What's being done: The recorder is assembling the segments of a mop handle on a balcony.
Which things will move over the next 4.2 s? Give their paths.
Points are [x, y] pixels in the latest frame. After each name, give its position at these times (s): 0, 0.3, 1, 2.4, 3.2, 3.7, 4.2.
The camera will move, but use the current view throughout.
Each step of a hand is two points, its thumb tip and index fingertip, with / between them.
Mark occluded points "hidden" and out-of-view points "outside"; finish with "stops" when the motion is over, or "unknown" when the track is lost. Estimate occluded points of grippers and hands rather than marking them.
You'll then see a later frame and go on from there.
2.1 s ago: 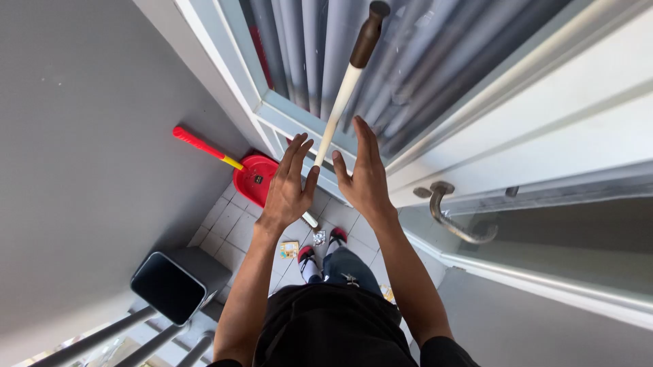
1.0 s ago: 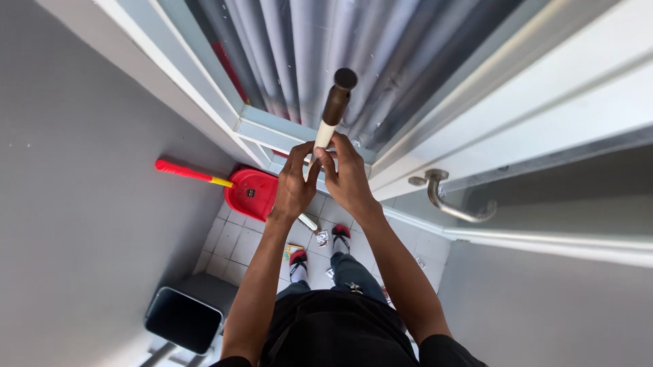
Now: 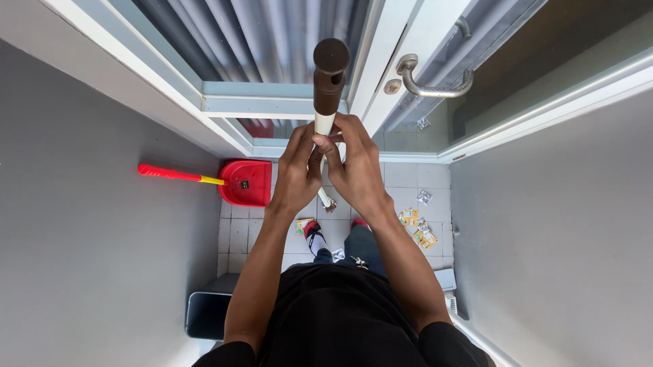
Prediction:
white broom with brown grip: [320, 153] [339, 167] [377, 195] [360, 204] [375, 203] [420, 212] [493, 244]
left hand: [320, 148]/[321, 124] [333, 166]/[343, 140] [382, 186]/[389, 166] [370, 206]/[368, 185] [402, 203]/[402, 184] [449, 218]/[452, 192] [556, 259]/[566, 240]
right hand: [316, 138]/[326, 115] [333, 154]/[345, 130] [369, 198]/[364, 172] [359, 203]/[346, 186] [365, 200]/[360, 187] [399, 213]/[406, 188] [461, 242]/[472, 218]

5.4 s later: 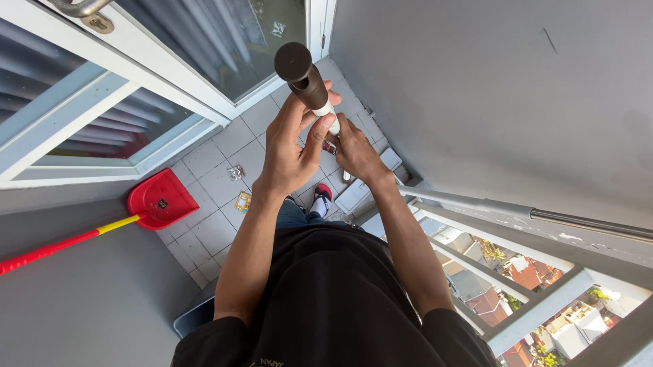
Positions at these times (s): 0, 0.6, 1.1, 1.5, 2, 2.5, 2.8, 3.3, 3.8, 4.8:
white broom with brown grip: [335, 129] [307, 128] [284, 132] [272, 135] [283, 134] [300, 131] [297, 131] [277, 128] [265, 123] [274, 118]
left hand: [329, 116]/[326, 85] [298, 113]/[291, 83] [272, 121]/[266, 94] [265, 126]/[261, 102] [266, 127]/[251, 89] [280, 125]/[275, 96] [277, 127]/[276, 103] [254, 118]/[245, 84] [248, 109]/[236, 70] [250, 106]/[239, 69]
right hand: [333, 140]/[332, 119] [311, 140]/[305, 114] [291, 145]/[284, 128] [275, 145]/[269, 127] [299, 147]/[285, 123] [306, 139]/[304, 130] [302, 141]/[300, 127] [280, 138]/[280, 123] [267, 135]/[272, 116] [287, 128]/[285, 105]

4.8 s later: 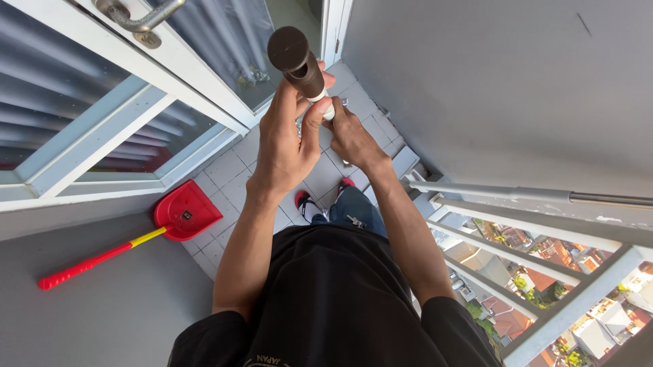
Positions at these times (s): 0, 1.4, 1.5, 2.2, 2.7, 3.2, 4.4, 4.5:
white broom with brown grip: [330, 115] [382, 42] [382, 42] [357, 53] [340, 66] [313, 87] [265, 112] [263, 113]
left hand: [326, 101]/[317, 66] [396, 6]/outside [393, 5]/outside [372, 14]/outside [352, 31]/outside [317, 55]/[293, 29] [261, 80]/[220, 54] [257, 79]/[217, 55]
right hand: [330, 127]/[328, 105] [383, 71]/[361, 47] [378, 69]/[358, 46] [347, 78]/[336, 66] [323, 92]/[316, 73] [305, 106]/[292, 88] [254, 135]/[257, 127] [254, 134]/[267, 134]

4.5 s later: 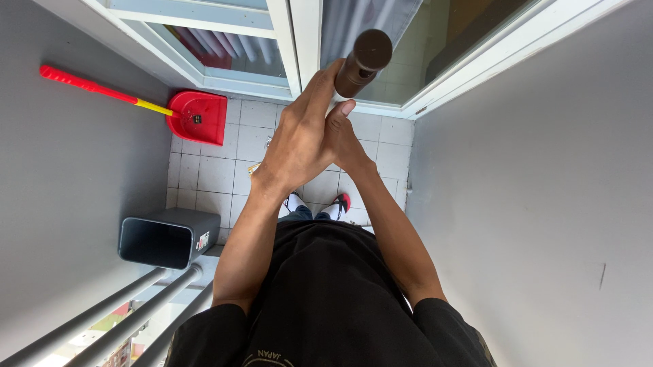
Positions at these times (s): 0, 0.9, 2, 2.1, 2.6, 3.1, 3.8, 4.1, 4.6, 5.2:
white broom with brown grip: [329, 120] [330, 115] [274, 93] [268, 92] [255, 87] [271, 95] [310, 106] [325, 109] [322, 100] [270, 85]
left hand: [351, 104]/[340, 62] [318, 89]/[305, 48] [257, 60]/[232, 12] [250, 57]/[222, 9] [249, 60]/[216, 9] [272, 72]/[238, 19] [294, 78]/[268, 34] [313, 83]/[291, 40] [310, 71]/[290, 29] [248, 48]/outside
right hand: [307, 123]/[315, 131] [332, 127]/[331, 116] [280, 104]/[279, 92] [277, 105]/[273, 90] [255, 97]/[259, 97] [271, 109]/[274, 103] [320, 119]/[310, 102] [327, 118]/[320, 101] [320, 112]/[316, 98] [285, 99]/[278, 90]

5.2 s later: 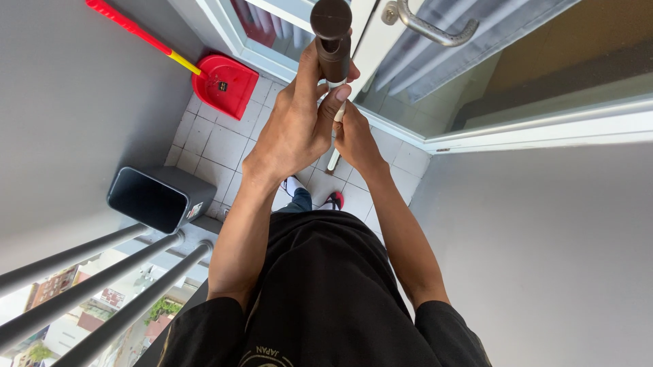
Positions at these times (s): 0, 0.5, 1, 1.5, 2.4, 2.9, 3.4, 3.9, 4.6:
white broom with brown grip: [338, 114] [301, 87] [272, 72] [263, 66] [254, 52] [234, 43] [240, 34] [243, 30] [256, 45]
left hand: [346, 91]/[332, 35] [310, 59]/outside [277, 36]/outside [264, 31]/outside [238, 15]/outside [225, 5]/outside outside outside outside
right hand: [337, 120]/[334, 110] [297, 97]/[301, 86] [270, 79]/[274, 59] [262, 83]/[266, 69] [258, 77]/[259, 55] [245, 70]/[243, 36] [241, 55]/[236, 34] [239, 60]/[228, 33] [261, 80]/[247, 55]

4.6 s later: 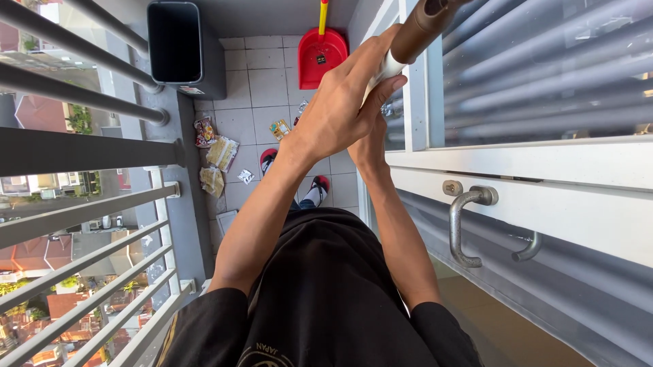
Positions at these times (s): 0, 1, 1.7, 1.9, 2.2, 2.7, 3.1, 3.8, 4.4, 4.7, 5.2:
white broom with brown grip: [366, 100] [364, 76] [362, 73] [359, 75] [359, 85] [360, 120] [340, 137] [303, 123] [286, 118] [283, 113] [293, 100]
left hand: [402, 85]/[397, 27] [392, 54]/outside [391, 65]/[394, 4] [376, 72]/[378, 33] [374, 90]/[380, 49] [381, 130]/[386, 77] [361, 141]/[363, 115] [323, 127]/[322, 98] [307, 120]/[305, 96] [303, 115]/[301, 93] [313, 101]/[305, 78]
right hand: [341, 111]/[355, 89] [335, 88]/[358, 63] [345, 83]/[361, 62] [346, 88]/[356, 73] [376, 101]/[372, 87] [387, 103]/[411, 74] [376, 112]/[404, 88] [332, 92]/[356, 68] [302, 85]/[327, 58] [292, 79]/[316, 52] [299, 59]/[320, 30]

